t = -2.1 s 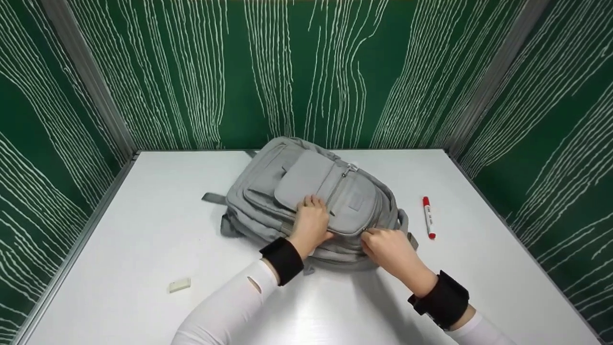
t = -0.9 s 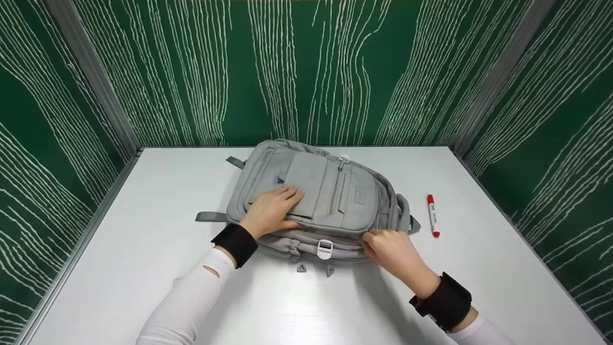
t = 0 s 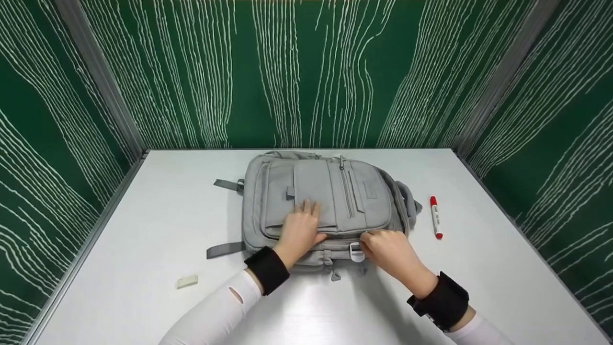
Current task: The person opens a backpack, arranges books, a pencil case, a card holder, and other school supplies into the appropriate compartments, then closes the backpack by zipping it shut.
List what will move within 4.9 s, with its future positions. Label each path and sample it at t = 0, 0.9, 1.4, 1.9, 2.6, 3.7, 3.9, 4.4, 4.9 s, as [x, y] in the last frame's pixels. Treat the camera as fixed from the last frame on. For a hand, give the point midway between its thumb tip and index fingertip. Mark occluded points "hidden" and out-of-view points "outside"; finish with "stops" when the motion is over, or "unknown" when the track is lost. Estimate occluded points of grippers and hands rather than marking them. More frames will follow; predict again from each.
left hand: [334, 217] [332, 219] [332, 219] [333, 219] [317, 216] [339, 219] [349, 230] [342, 230] [318, 224]
right hand: [379, 242] [351, 248] [366, 233] [382, 221] [372, 233] [377, 219] [377, 214] [371, 218] [357, 228]

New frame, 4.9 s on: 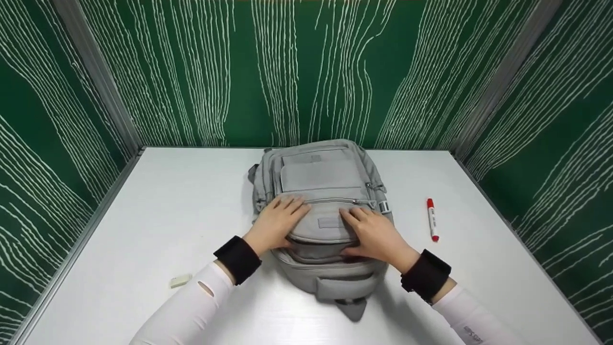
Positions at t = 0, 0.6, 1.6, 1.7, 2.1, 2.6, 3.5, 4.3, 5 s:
small white eraser: [180, 280] [180, 280] [182, 279] [182, 279] [182, 278] [187, 277] [284, 228] [314, 207] hidden
left hand: [314, 225] [305, 223] [218, 263] [211, 269] [195, 280] [198, 279] [294, 228] [313, 213] [308, 217]
right hand: [354, 230] [348, 229] [355, 215] [355, 210] [357, 200] stops

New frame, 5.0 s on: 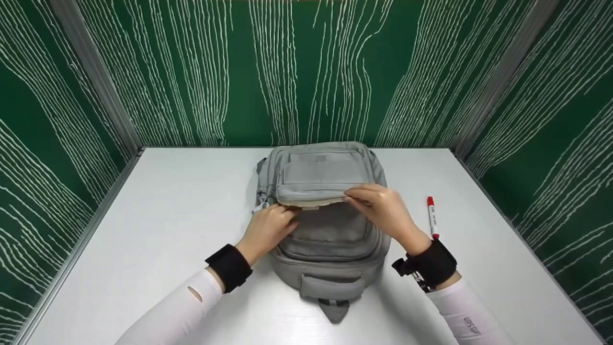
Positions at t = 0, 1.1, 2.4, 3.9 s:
red-capped white marker: [433, 218] [433, 218] [432, 218] [397, 229]
left hand: [308, 216] [317, 214] [316, 211] [316, 205]
right hand: [357, 197] [357, 219] [444, 231] [421, 240]

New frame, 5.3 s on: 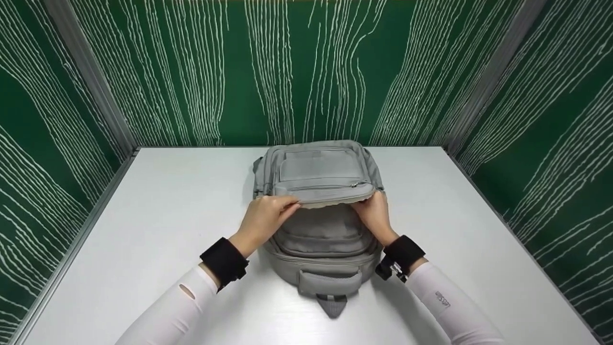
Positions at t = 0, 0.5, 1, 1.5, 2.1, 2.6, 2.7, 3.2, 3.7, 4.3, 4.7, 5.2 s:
left hand: [312, 202] [312, 203] [313, 207] [313, 221] [292, 205] [282, 191] [282, 191] [282, 194] [283, 209] [290, 232] [306, 239] [305, 239]
right hand: [365, 196] [364, 194] [383, 191] [353, 224] [352, 229] [353, 229] [352, 229] [352, 230] [352, 230] [352, 231] [352, 231] [363, 225]

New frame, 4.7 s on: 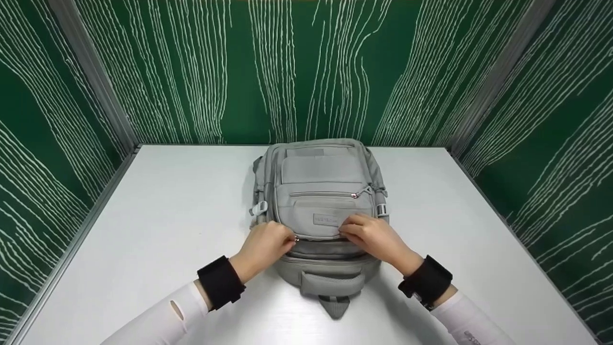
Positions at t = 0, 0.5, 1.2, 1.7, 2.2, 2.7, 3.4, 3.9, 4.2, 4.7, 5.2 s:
gray backpack: [321, 217] [321, 217] [320, 216] [315, 209] [314, 204] [312, 203] [312, 203] stops
left hand: [307, 240] [306, 239] [305, 237] [289, 224] [294, 226] [291, 226] [292, 225] [291, 226] [284, 223] [277, 222] [272, 221]
right hand: [354, 232] [365, 227] [353, 226] [337, 220] [322, 217] [325, 225] [340, 201] [334, 198] [330, 199] [318, 207] unknown

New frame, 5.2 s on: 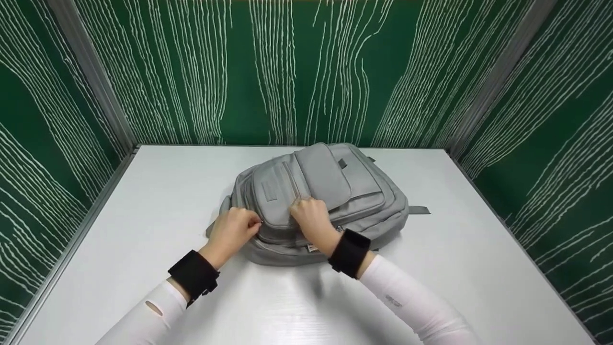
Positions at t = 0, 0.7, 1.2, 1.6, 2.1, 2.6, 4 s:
gray backpack: [317, 204] [317, 204] [316, 206] [314, 205] [314, 206] [306, 207] [303, 207]
left hand: [272, 223] [274, 222] [275, 221] [272, 222] [273, 224] [276, 224] [305, 229]

